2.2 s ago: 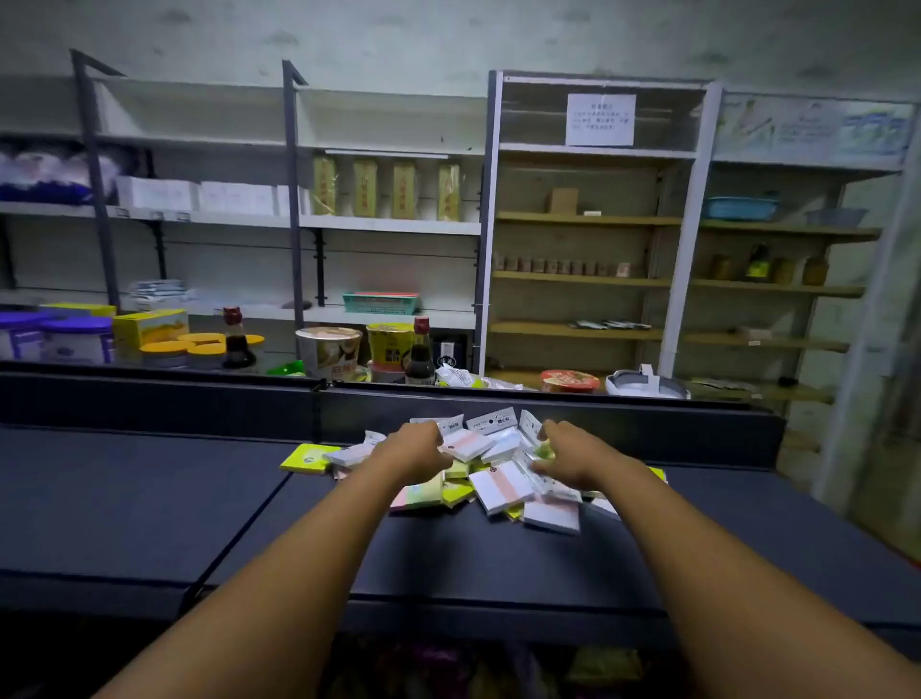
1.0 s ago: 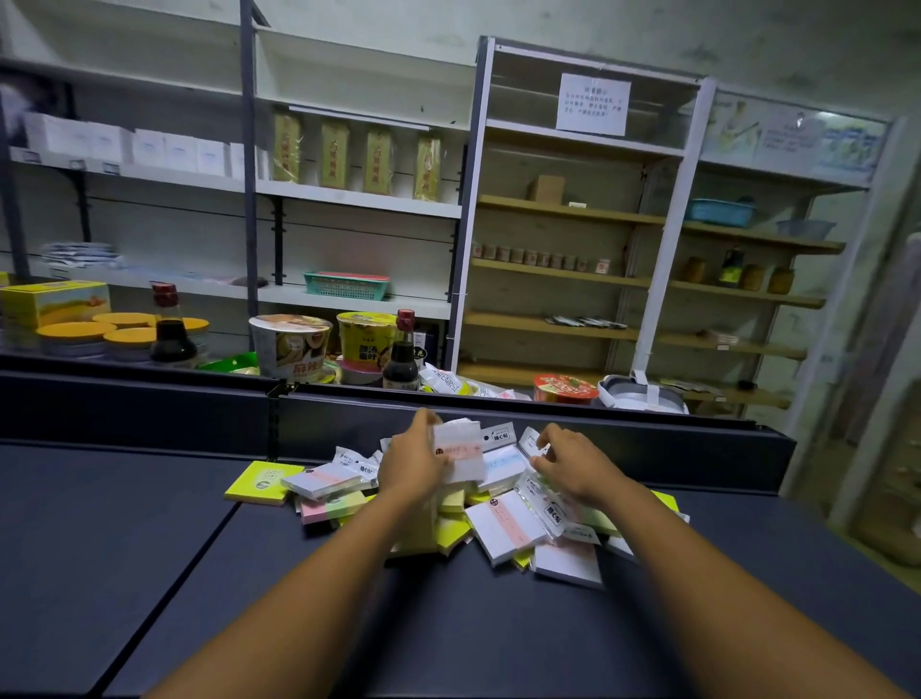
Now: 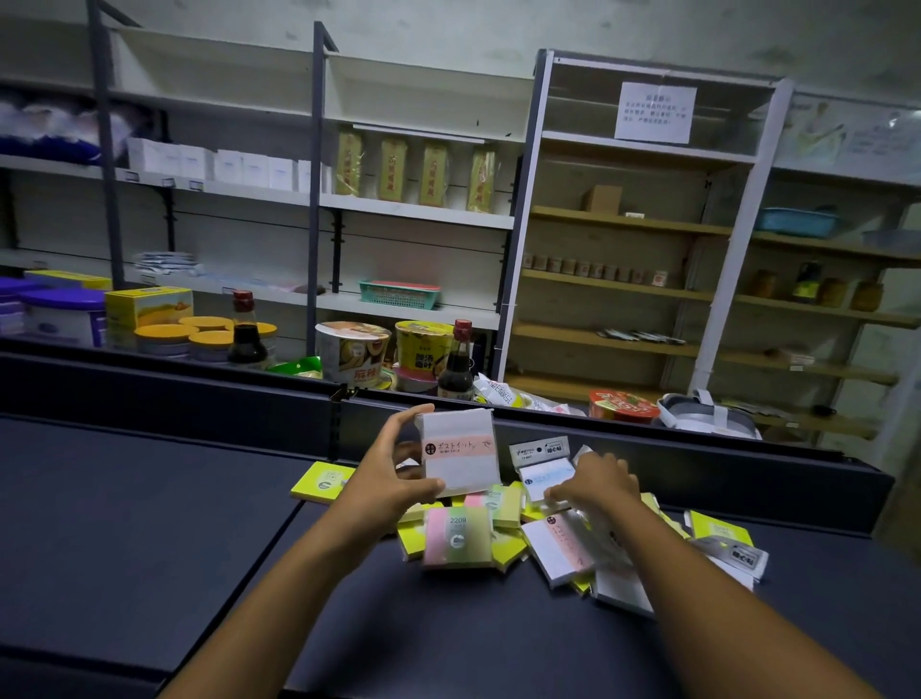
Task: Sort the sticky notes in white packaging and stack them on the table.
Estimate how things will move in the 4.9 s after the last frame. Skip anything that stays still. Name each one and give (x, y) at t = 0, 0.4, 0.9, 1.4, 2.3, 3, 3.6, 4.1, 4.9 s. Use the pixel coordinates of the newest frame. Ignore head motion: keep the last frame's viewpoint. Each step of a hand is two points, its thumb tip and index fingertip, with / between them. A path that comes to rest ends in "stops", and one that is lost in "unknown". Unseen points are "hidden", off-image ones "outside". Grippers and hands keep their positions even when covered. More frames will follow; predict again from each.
white sticky note pack with pink stripe: (459, 451) (449, 451) (440, 456) (429, 576) outside outside outside (0, 439) outside
white sticky note pack with blue stripe: (545, 471) (533, 461) (556, 446) (642, 556) outside outside outside outside outside
left hand: (446, 486)/(434, 410) (434, 487)/(420, 408) (409, 503)/(391, 430) (393, 680)/(376, 622) outside outside outside outside outside
right hand: (544, 491)/(577, 471) (559, 492)/(571, 469) (581, 486)/(585, 472) (688, 651)/(715, 603) outside outside outside outside outside

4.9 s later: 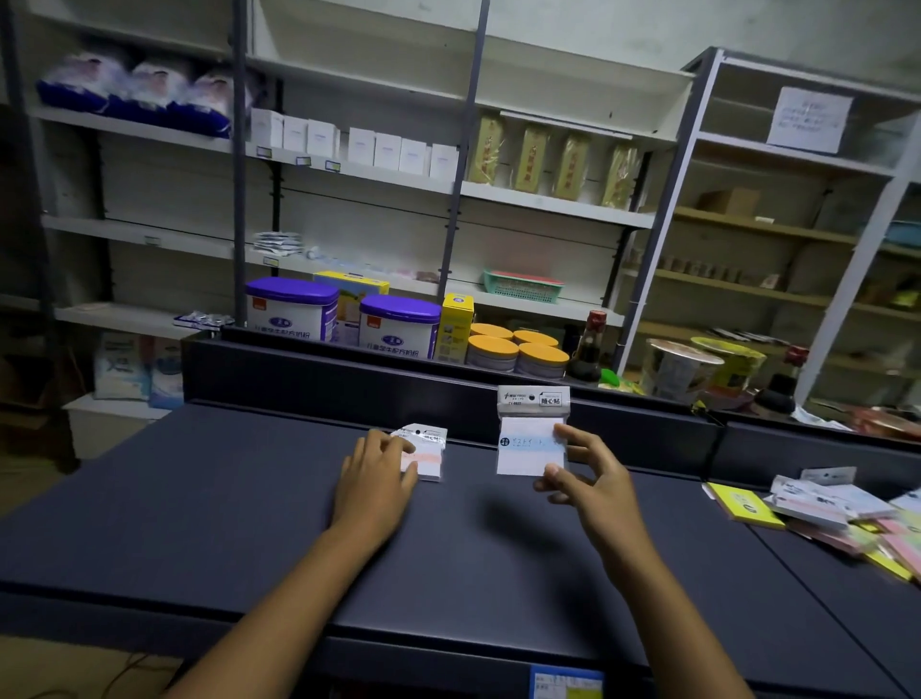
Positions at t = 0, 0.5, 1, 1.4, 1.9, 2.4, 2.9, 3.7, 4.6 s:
white sticky note pack with blue stripe: (531, 432) (518, 462) stops
white sticky note pack with pink stripe: (809, 500) (809, 500) (809, 500) (809, 500) (809, 500) (809, 500) (809, 500) (860, 508) (859, 478)
left hand: (412, 455)/(409, 441) (426, 486)/(416, 478) (422, 477)/(418, 469) (513, 494)/(504, 484) (893, 620)/(859, 589) outside (849, 510)/(811, 493) (890, 523)/(836, 491) (864, 509)/(855, 479)
right hand: (550, 466)/(555, 429) (534, 482)/(535, 456) (535, 477)/(527, 466) (658, 536)/(659, 512) outside outside outside outside (889, 511)/(884, 495)

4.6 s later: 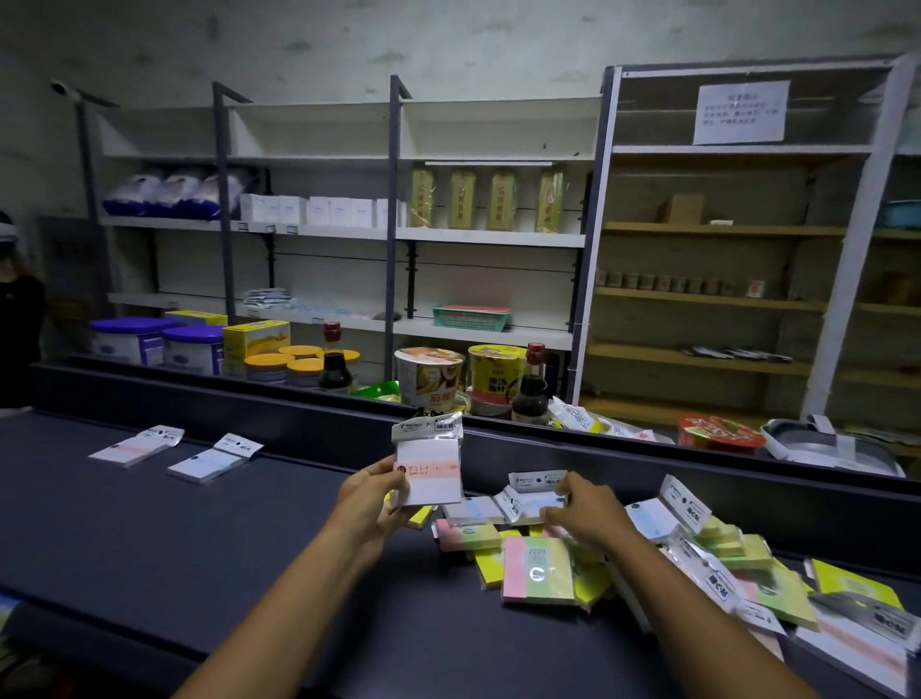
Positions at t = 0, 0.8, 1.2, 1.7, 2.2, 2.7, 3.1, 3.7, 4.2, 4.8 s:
white sticky note pack with pink stripe: (427, 463) (406, 443) (250, 439) (88, 432) (77, 402) (101, 418) (123, 427) (150, 444) (132, 437) (131, 440)
white sticky note pack with blue stripe: (538, 499) (545, 456) (425, 437) (286, 421) (243, 395) (241, 416) (260, 420) (269, 422) (263, 434) (255, 463)
left hand: (409, 493)/(413, 462) (385, 470)/(389, 432) (217, 472)/(217, 426) (46, 469)/(46, 426) (38, 432)/(37, 398) (60, 440)/(69, 415) (83, 436)/(99, 418) (105, 443)/(130, 435) (98, 443)/(108, 436) (96, 441)/(109, 437)
right hand: (538, 512)/(556, 496) (576, 493)/(558, 454) (417, 485)/(413, 440) (245, 470)/(246, 427) (203, 431)/(197, 393) (175, 447)/(181, 412) (197, 443)/(199, 411) (200, 444)/(199, 413) (190, 449)/(199, 424) (183, 463)/(197, 449)

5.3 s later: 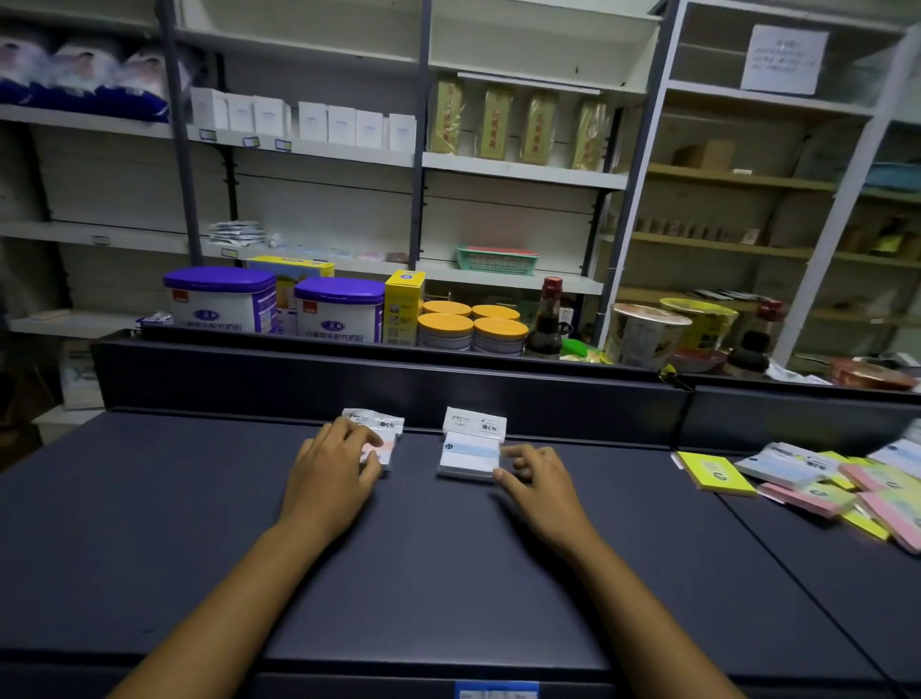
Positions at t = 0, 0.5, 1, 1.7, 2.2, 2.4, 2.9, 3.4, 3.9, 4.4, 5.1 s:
white sticky note pack with blue stripe: (784, 466) (784, 466) (784, 466) (784, 466) (795, 466) (794, 460) (835, 440) (834, 435) (831, 425) (858, 424) (683, 403)
white sticky note pack with blue stripe: outside outside outside outside outside outside outside outside outside outside (807, 393)
left hand: (370, 452)/(377, 445) (601, 468)/(597, 459) (897, 545)/(881, 531) (822, 477)/(799, 460) (798, 469)/(758, 448) (803, 472)/(756, 442) (838, 442)/(808, 431) (826, 457)/(803, 429) (825, 453)/(797, 420) (843, 452)/(816, 416) (649, 416)/(640, 396)
right hand: (497, 470)/(500, 452) (733, 525)/(734, 495) outside outside outside outside outside outside outside outside (794, 441)/(816, 377)

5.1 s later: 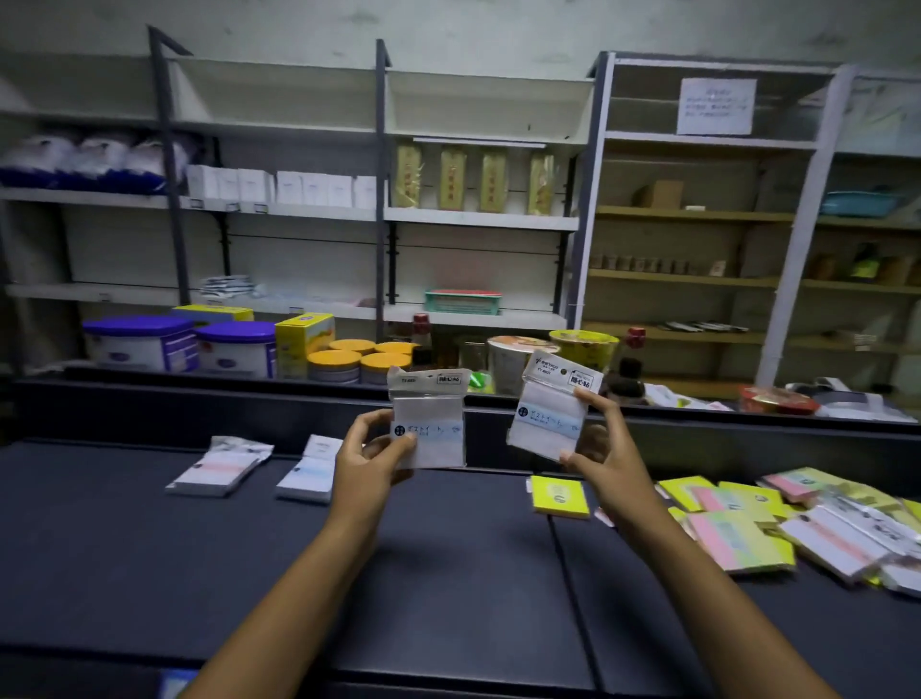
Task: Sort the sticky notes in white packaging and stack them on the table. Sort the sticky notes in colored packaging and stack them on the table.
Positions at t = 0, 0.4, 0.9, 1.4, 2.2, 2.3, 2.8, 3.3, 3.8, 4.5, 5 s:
white sticky note pack with blue stripe: (427, 421) (265, 415) (285, 444) (302, 461) (283, 482) hidden hidden hidden hidden hidden hidden
white sticky note pack with blue stripe: (553, 409) (415, 411) (390, 407) (379, 408) (327, 445) (321, 450) (325, 458) stops
left hand: (410, 434)/(398, 416) (255, 428)/(244, 412) (278, 455)/(268, 441) (297, 465)/(286, 461) (272, 436)/(274, 428) (270, 433)/(273, 428) (271, 434)/(275, 429) (280, 440)/(286, 432) (329, 438)/(334, 424) (484, 472)/(491, 451) (646, 517)/(644, 490)
right hand: (561, 457)/(573, 395) (417, 456)/(425, 395) (388, 438)/(396, 390) (371, 434)/(381, 390) (322, 446)/(323, 426) (316, 448)/(318, 428) (318, 456)/(327, 439) (362, 457)/(365, 450) (413, 468)/(427, 440) (569, 528)/(595, 494) (767, 583)/(788, 541)

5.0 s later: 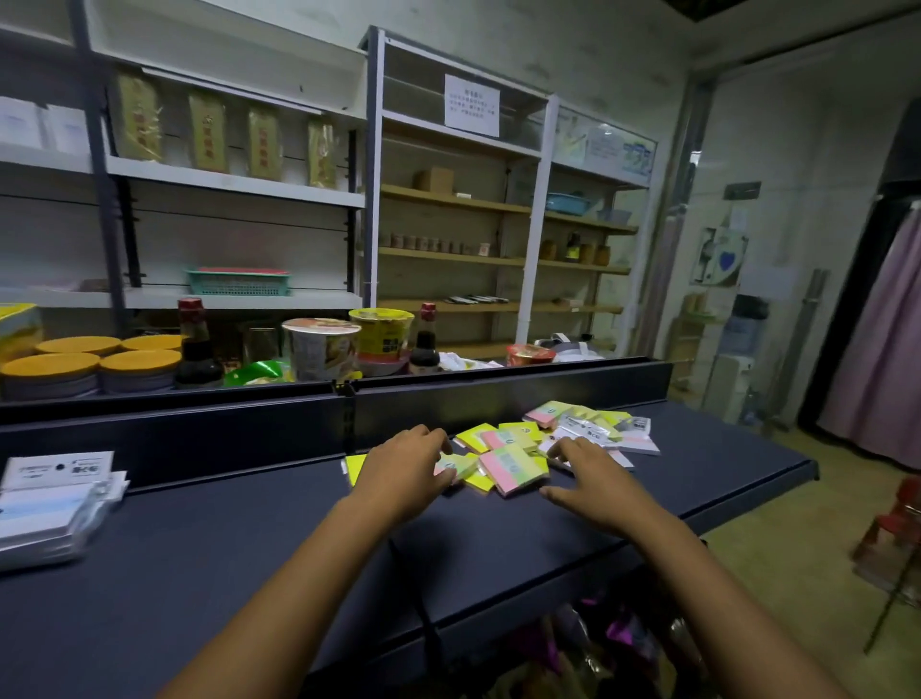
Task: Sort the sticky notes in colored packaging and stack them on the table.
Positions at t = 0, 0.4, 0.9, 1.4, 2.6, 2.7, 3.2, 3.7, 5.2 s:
pink, green and yellow sticky note pack: (512, 467) (512, 467) (514, 466) (510, 455) (461, 409) (464, 406) (459, 413) (359, 465) (206, 501)
pink, green and yellow sticky note pack: (508, 440) (508, 440) (508, 440) (508, 440) (506, 432) (509, 430) (521, 421) (455, 440) (247, 446)
left hand: (457, 461)/(453, 440) (514, 459)/(505, 442) (509, 475)/(488, 454) (498, 460)/(502, 433) (448, 412)/(433, 388) (451, 411)/(437, 390) (444, 419)/(445, 402) (344, 500)/(336, 448) (179, 494)/(180, 469)
right hand: (539, 486)/(548, 452) (596, 470)/(595, 440) (568, 451)/(567, 425) (547, 432)/(550, 414) (506, 435)/(520, 406) (510, 431)/(524, 406) (546, 440)/(552, 405) (490, 462)/(497, 421) (261, 458)/(274, 420)

